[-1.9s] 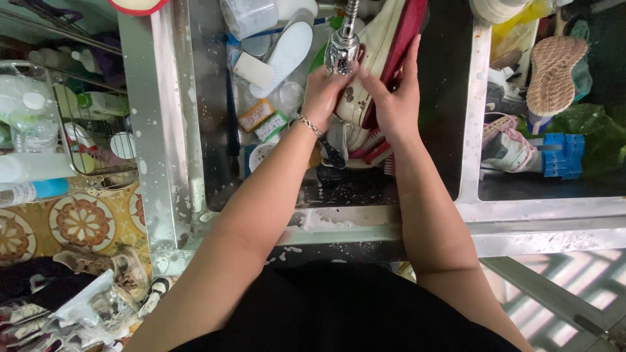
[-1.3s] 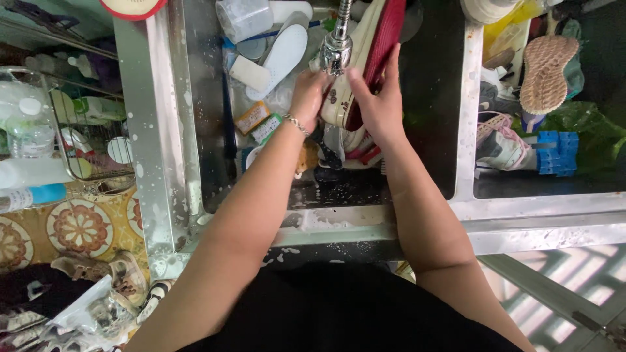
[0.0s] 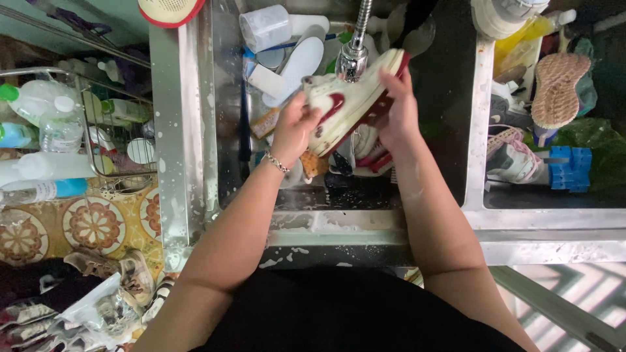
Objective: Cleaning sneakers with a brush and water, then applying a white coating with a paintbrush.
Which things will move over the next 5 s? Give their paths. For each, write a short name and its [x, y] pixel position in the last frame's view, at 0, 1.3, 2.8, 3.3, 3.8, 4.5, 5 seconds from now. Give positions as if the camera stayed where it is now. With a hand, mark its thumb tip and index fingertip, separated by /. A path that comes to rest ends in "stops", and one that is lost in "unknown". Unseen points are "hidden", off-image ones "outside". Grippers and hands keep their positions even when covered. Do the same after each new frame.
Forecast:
white sneaker with maroon swoosh and sole: [350, 103] [416, 85] [301, 125] [248, 51] [247, 63] [249, 63] [213, 44]
white spray bottle with green label and trigger: hidden hidden hidden [376, 87] [376, 87] [399, 67] [311, 91]
pink-red scrub brush: [373, 154] [373, 154] [373, 154] [373, 154] [373, 154] [373, 154] [372, 118]
left hand: [324, 108]/[324, 93] [333, 89]/[352, 82] [288, 162]/[267, 118] [243, 92]/[204, 52] [224, 97]/[233, 71] [223, 91]/[240, 65] [213, 94]/[241, 72]
right hand: [379, 72]/[385, 60] [496, 70]/[476, 49] [389, 54]/[382, 45] unknown

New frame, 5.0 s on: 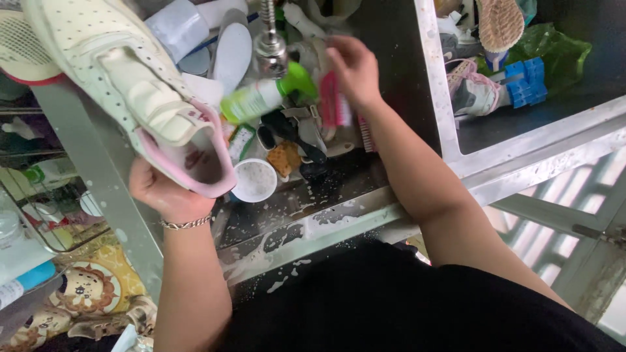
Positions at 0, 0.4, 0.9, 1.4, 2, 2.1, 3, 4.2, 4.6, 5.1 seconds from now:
white sneaker with maroon swoosh and sole: [132, 88] [162, 81] [170, 86] [215, 93] [228, 108] [221, 112] [208, 93] [224, 91] [219, 95] [219, 96]
clear spray bottle with green trigger: hidden [340, 42] [392, 65] [345, 132] [277, 215] [282, 215] [309, 249] [293, 248] stops
pink-red scrub brush: [334, 98] [349, 109] stops
left hand: [157, 146]/[178, 105] [163, 137]/[159, 103] [171, 134]/[176, 105] [209, 138]/[221, 117] [217, 154]/[238, 135] [211, 155]/[235, 135] [200, 133]/[203, 103] [215, 131]/[194, 100] [212, 133]/[192, 102] [209, 134]/[190, 103]
right hand: [327, 56]/[330, 39] [330, 59]/[347, 45] [387, 78]/[436, 36] [342, 157]/[365, 124] [288, 239]/[281, 192] [292, 230]/[280, 197] [272, 259]/[286, 245] [242, 247]/[265, 240] [239, 244]/[258, 236] [255, 244]/[265, 232]

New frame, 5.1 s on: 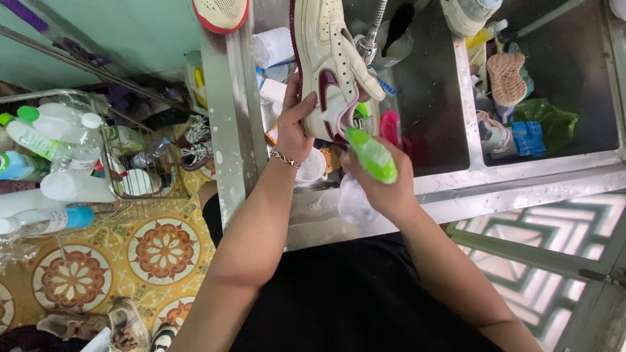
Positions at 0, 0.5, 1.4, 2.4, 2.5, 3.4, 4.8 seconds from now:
white sneaker with maroon swoosh and sole: [328, 66] [323, 67] [323, 66] [283, 85] [285, 82] [285, 73] [265, 101]
clear spray bottle with green trigger: [362, 184] [371, 191] [414, 153] [384, 157] stops
left hand: [312, 91]/[304, 70] [310, 89]/[299, 68] [296, 85]/[303, 66] [272, 116]/[289, 90] [272, 111]/[297, 83] [268, 101]/[275, 79] [238, 81]/[246, 72]
right hand: [343, 160]/[351, 153] [347, 167]/[359, 162] [402, 123]/[423, 117] [325, 147]/[326, 143] [322, 155]/[319, 153] [305, 101]/[308, 97] outside

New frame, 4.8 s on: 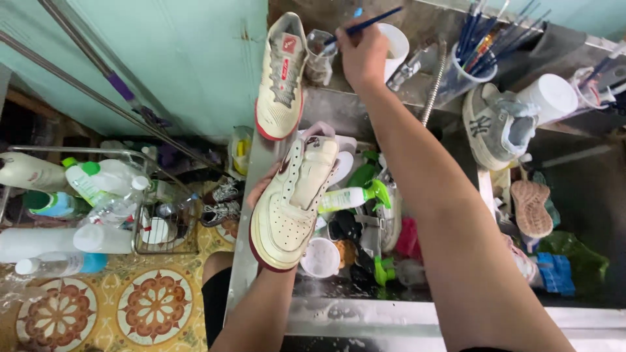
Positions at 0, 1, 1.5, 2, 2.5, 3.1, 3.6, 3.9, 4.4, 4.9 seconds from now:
white sneaker with maroon swoosh and sole: [296, 198] [291, 195] [294, 197] [291, 196] [289, 196] [293, 196] [293, 193] [292, 193] [296, 189] [294, 230]
blue paintbrush with orange bristles: [364, 24] [425, 134] [438, 147] [427, 147] [356, 31] [417, 79] [417, 149] [422, 165] [396, 229] hidden
left hand: [277, 177]/[286, 171] [265, 179]/[275, 157] [275, 178]/[274, 158] [268, 178]/[283, 154] [287, 180]/[264, 177] [274, 178]/[280, 156] [303, 191]/[269, 177] [300, 188]/[266, 178] [306, 181]/[265, 181] [317, 221]/[267, 231]
right hand: [340, 31]/[346, 28] [435, 124]/[436, 131] [445, 139]/[451, 144] [436, 140]/[439, 145] [339, 33]/[343, 33] [409, 66]/[412, 70] [425, 142]/[428, 146] [435, 159]/[438, 163] [395, 229]/[397, 231] [318, 274]/[325, 200]

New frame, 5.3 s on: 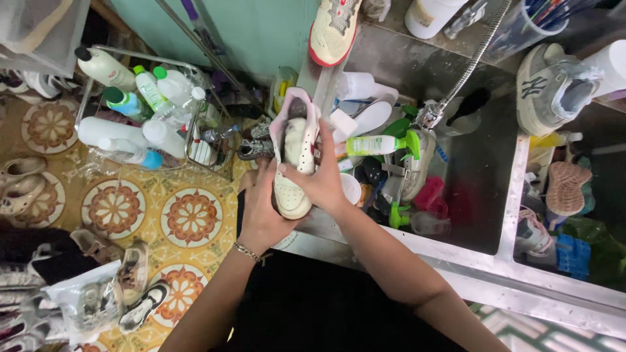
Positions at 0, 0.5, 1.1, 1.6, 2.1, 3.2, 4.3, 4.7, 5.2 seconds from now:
white sneaker with maroon swoosh and sole: [294, 154] [294, 126] [290, 129] stops
blue paintbrush with orange bristles: hidden hidden [380, 186] [380, 186] hidden outside outside [460, 10] outside
left hand: [309, 217]/[275, 157] [302, 181]/[261, 128] [303, 221]/[298, 214] [286, 205]/[280, 203] [288, 203]/[281, 201] [290, 201]/[289, 198] [283, 218]/[285, 212] [287, 213]/[286, 210] [291, 212]/[290, 210]
right hand: [281, 165]/[327, 118] [282, 154]/[326, 111] [477, 130]/[462, 124] [454, 80]/[451, 76] [373, 205]/[357, 197] outside outside [470, 20]/[473, 19] outside

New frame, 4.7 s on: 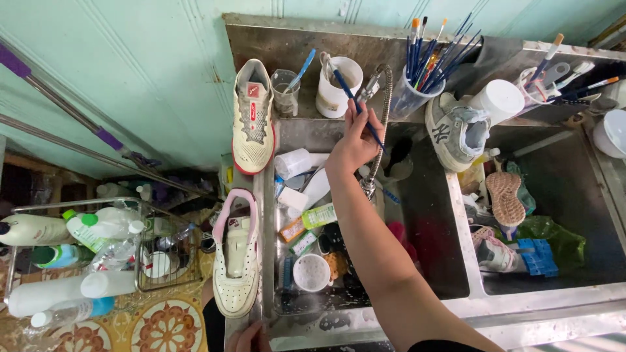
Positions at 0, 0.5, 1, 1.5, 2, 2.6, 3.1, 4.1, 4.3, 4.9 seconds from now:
blue paintbrush with orange bristles: [356, 106] [421, 57] [452, 48] [445, 63] [368, 69] [377, 91] [380, 100] [380, 65] [388, 63] [397, 74]
wet off-white shoelaces: [327, 67] [338, 78] [338, 78] [338, 78] [338, 78] [336, 78] [331, 65] [332, 76] stops
left hand: [263, 325]/[261, 322] [267, 323]/[265, 321] [268, 323]/[265, 322] [264, 325]/[265, 323] [268, 318]/[269, 318] [274, 328]/[274, 314] [267, 321]/[269, 319] stops
right hand: [366, 115]/[369, 112] [418, 62]/[430, 61] [465, 50]/[476, 22] [416, 43]/[409, 37] [354, 67]/[358, 79] [366, 72]/[361, 73] [377, 79]/[373, 82] [356, 62]/[353, 67] [363, 57]/[359, 65] [378, 62]/[378, 67]

